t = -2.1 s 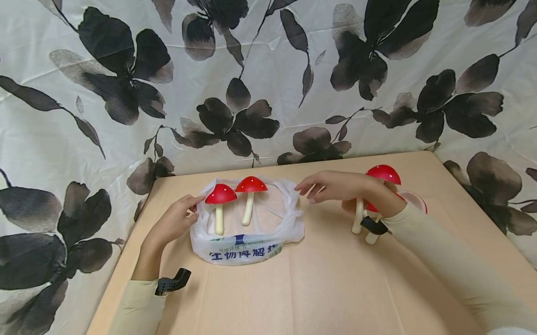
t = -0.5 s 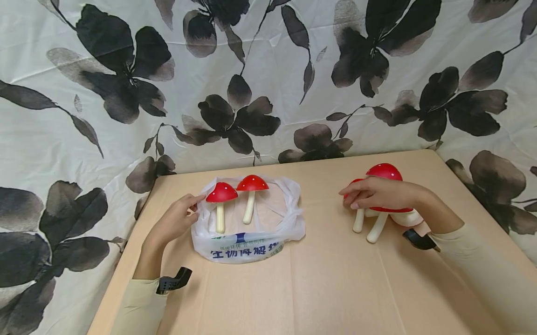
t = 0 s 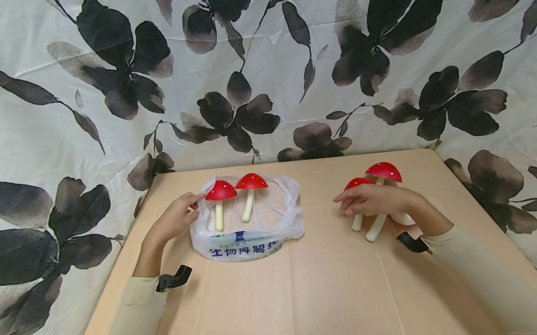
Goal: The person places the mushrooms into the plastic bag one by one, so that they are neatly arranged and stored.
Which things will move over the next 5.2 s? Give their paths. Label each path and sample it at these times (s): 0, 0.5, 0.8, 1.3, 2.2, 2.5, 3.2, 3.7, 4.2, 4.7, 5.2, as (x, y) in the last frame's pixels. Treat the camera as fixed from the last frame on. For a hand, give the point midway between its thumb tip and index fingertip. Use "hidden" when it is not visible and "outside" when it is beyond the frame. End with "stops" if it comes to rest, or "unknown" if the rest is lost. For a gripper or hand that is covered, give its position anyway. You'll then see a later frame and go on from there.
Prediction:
red-capped toy mushroom: (359, 198) (354, 196) (334, 194) (328, 196) (332, 193) (329, 190) (322, 179) (309, 176) (291, 171) (281, 176) (278, 183)
right hand: (340, 209) (336, 210) (334, 209) (334, 207) (330, 201) (329, 197) (322, 188) (310, 182) (291, 178) (279, 182) (274, 189)

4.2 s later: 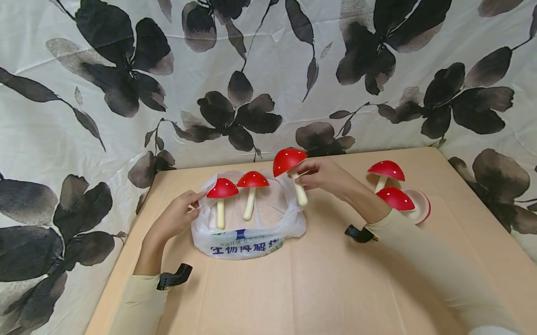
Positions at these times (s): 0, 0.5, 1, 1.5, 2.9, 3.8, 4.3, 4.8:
red-capped toy mushroom: (292, 171) (281, 176) (279, 183) (285, 183) (280, 190) stops
right hand: (292, 178) (280, 182) (275, 189) (281, 188) (278, 203) (286, 193) (294, 192) (310, 190)

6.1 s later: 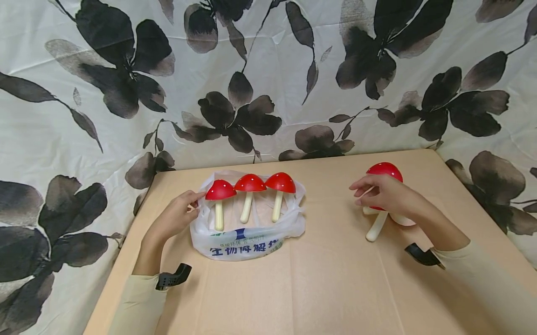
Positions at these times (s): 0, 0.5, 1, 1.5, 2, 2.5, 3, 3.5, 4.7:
red-capped toy mushroom: (384, 213) (384, 213) (384, 213) (384, 213) (387, 211) (378, 205) (358, 194) (344, 189) (301, 167)
right hand: (355, 197) (364, 207) (383, 218) (387, 236) (375, 227) (376, 216) (361, 204) (346, 195) (304, 178)

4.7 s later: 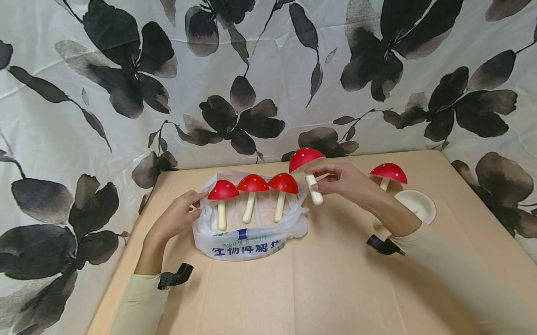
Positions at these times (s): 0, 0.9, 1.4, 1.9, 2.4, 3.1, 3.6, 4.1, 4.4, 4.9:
red-capped toy mushroom: (309, 170) (271, 172) (250, 178) (234, 190) (224, 195) (223, 207) (225, 207) (227, 205) (224, 206) (219, 218)
right hand: (309, 180) (270, 180) (248, 190) (231, 200) (220, 207) (228, 226) (235, 218) (226, 199) (227, 201) (220, 213)

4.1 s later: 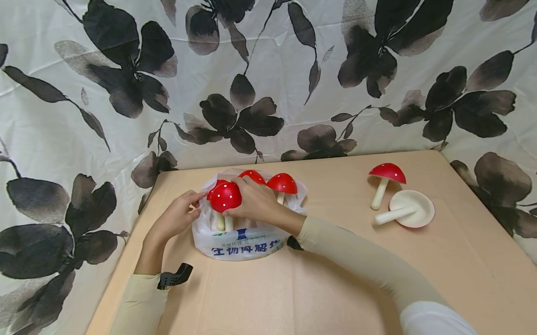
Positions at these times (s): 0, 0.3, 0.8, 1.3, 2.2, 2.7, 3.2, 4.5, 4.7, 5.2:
red-capped toy mushroom: (227, 204) (224, 204) (219, 216) (216, 218) (213, 221) stops
right hand: (226, 197) (227, 200) (220, 211) (218, 212) (218, 213) (220, 212) (224, 212) (275, 203) (285, 200) (311, 193)

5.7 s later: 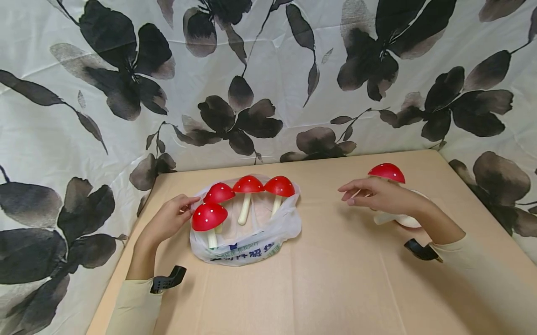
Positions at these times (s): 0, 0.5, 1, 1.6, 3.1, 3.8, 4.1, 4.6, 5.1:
red-capped toy mushroom: (405, 215) (405, 215) (405, 215) (402, 215) (389, 213) (363, 208) (358, 206) (354, 205) (351, 206)
right hand: (343, 199) (373, 206) (394, 211) (401, 217) (398, 219) (370, 213) (363, 208) stops

